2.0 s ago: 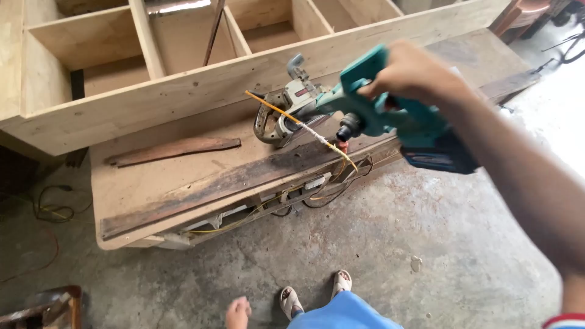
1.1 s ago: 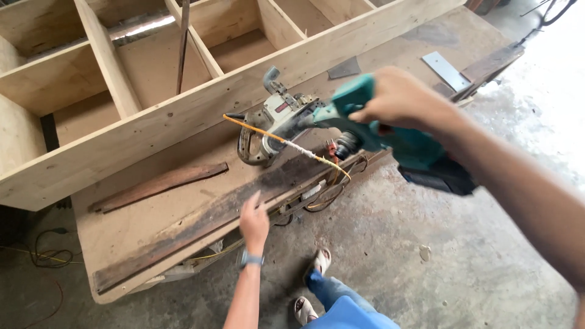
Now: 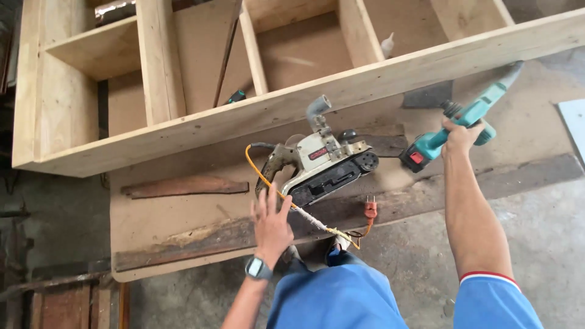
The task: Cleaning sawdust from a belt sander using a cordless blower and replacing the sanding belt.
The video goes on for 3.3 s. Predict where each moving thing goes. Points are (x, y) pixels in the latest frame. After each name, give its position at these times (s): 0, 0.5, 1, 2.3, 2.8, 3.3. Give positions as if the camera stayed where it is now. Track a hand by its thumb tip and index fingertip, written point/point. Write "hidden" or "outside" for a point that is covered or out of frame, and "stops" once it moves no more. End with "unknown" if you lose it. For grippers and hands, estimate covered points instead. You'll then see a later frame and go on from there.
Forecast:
left hand: (282, 222)/(291, 199) (226, 216)/(233, 210) (262, 211)/(256, 180) (275, 216)/(277, 210) (289, 237)/(296, 211) (316, 211)/(314, 214)
right hand: (441, 119)/(473, 113) (308, 192)/(314, 179) (311, 174)/(317, 175) (378, 128)/(369, 134) (358, 171)/(359, 181) (363, 167)/(360, 166)

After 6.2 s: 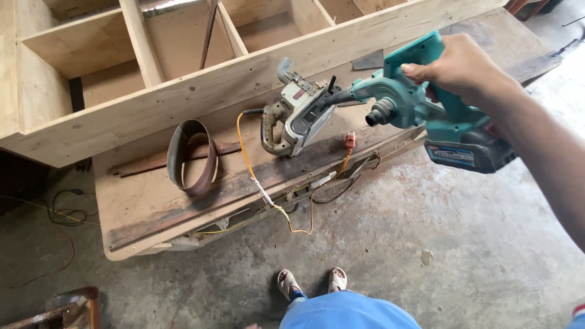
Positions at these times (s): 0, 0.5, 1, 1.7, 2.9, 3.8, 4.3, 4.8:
teal cordless blower: (416, 99) (425, 116) (442, 129) (442, 107) (360, 247) (326, 216) (331, 226) (327, 223)
grey belt sander with yellow cord: (298, 110) (298, 110) (298, 110) (298, 110) (322, 105) (328, 115) (328, 118) (326, 121)
right hand: (401, 73)/(416, 80) (419, 95)/(443, 107) (439, 113)/(463, 124) (453, 91)/(457, 98) (371, 267)/(371, 267) (313, 253)/(342, 239) (313, 264)/(342, 249) (310, 262)/(339, 246)

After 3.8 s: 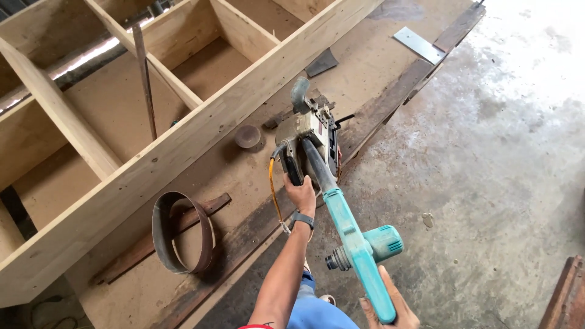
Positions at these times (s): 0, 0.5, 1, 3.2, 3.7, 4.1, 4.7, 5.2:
teal cordless blower: (358, 251) (365, 259) (361, 258) hidden hidden hidden (481, 180) (476, 152)
grey belt sander with yellow cord: (313, 139) (314, 143) (312, 146) (294, 155) (300, 152) (315, 141) (305, 157) (323, 146)
left hand: (305, 178)/(296, 173) (305, 181)/(299, 175) (294, 180)/(283, 169) (265, 182)/(260, 175) (273, 176)/(258, 171) (299, 158)/(273, 157) (278, 172)/(267, 174) (329, 151)/(306, 133)

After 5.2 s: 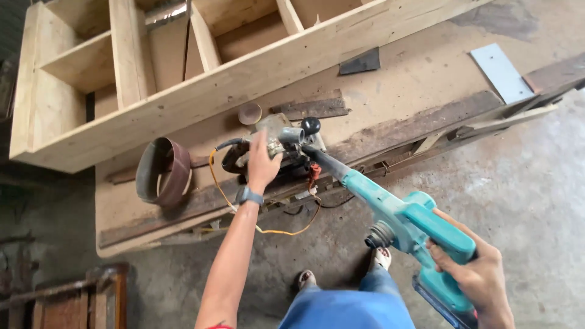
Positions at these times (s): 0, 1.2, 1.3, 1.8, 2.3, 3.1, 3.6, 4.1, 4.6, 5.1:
teal cordless blower: (409, 224) (478, 191) (474, 195) (465, 189) (458, 183) (440, 206) (397, 222) (350, 248) (325, 245) (319, 247)
grey belt sander with yellow cord: (276, 148) (300, 138) (299, 138) (292, 139) (291, 139) (283, 142) (279, 145) (277, 141) (276, 130) (277, 123)
left hand: (279, 154)/(264, 130) (287, 147)/(295, 134) (287, 147)/(294, 134) (286, 149)/(294, 133) (286, 149)/(293, 133) (287, 146)/(292, 132) (265, 162)/(263, 130) (250, 140)/(250, 140) (246, 118)/(250, 105) (247, 113)/(253, 99)
right hand: (429, 250)/(439, 216) (533, 224)/(520, 184) (525, 228)/(512, 189) (514, 216)/(500, 177) (513, 208)/(498, 170) (473, 231)/(465, 198) (419, 249)/(419, 217) (359, 283)/(379, 255) (328, 287)/(352, 265) (335, 294)/(343, 274)

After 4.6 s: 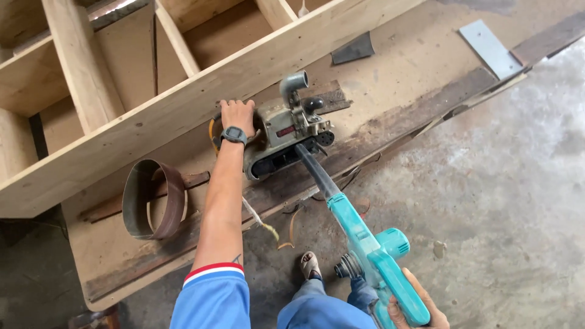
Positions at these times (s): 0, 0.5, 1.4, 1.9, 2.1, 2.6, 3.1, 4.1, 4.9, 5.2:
teal cordless blower: (373, 256) (356, 255) (341, 263) (343, 265) (383, 270) (377, 247) (372, 259) (445, 222) (414, 40) (413, 46)
grey belt sander with yellow cord: (283, 134) (280, 126) (276, 125) (273, 126) (275, 126) (277, 126) (277, 127) (278, 127) (276, 129) (271, 123)
left hand: (246, 126)/(248, 110) (243, 119)/(248, 103) (225, 127)/(236, 94) (226, 134)/(224, 112) (229, 138)/(225, 112) (229, 137)/(224, 111) (227, 137)/(224, 111) (223, 137)/(190, 127) (227, 154)/(216, 153) (226, 150)/(207, 150)
right hand: (390, 302)/(408, 272) (389, 303)/(388, 279) (348, 305)/(369, 270) (354, 308)/(375, 273) (389, 306)/(413, 275) (383, 273)/(407, 246) (380, 295)/(403, 263) (444, 242)/(497, 230) (404, 40)/(417, 12) (404, 40)/(435, 19)

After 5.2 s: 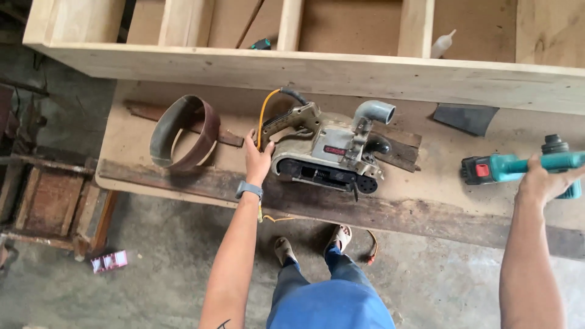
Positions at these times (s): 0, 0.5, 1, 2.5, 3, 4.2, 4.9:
grey belt sander with yellow cord: (326, 151) (328, 148) (323, 173) (314, 209) (329, 199) (304, 188) (322, 175)
left hand: (271, 141)/(256, 127) (279, 136)/(270, 123) (277, 186)/(265, 175) (252, 250)/(258, 249) (306, 214)/(301, 211) (249, 286)/(244, 289) (225, 314)/(228, 314)
right hand: (535, 153)/outside (355, 145)/(365, 135) (340, 159)/(352, 147) (281, 213)/(307, 205) (292, 215)/(319, 205) (301, 242)/(301, 211) (341, 234)/(348, 217)

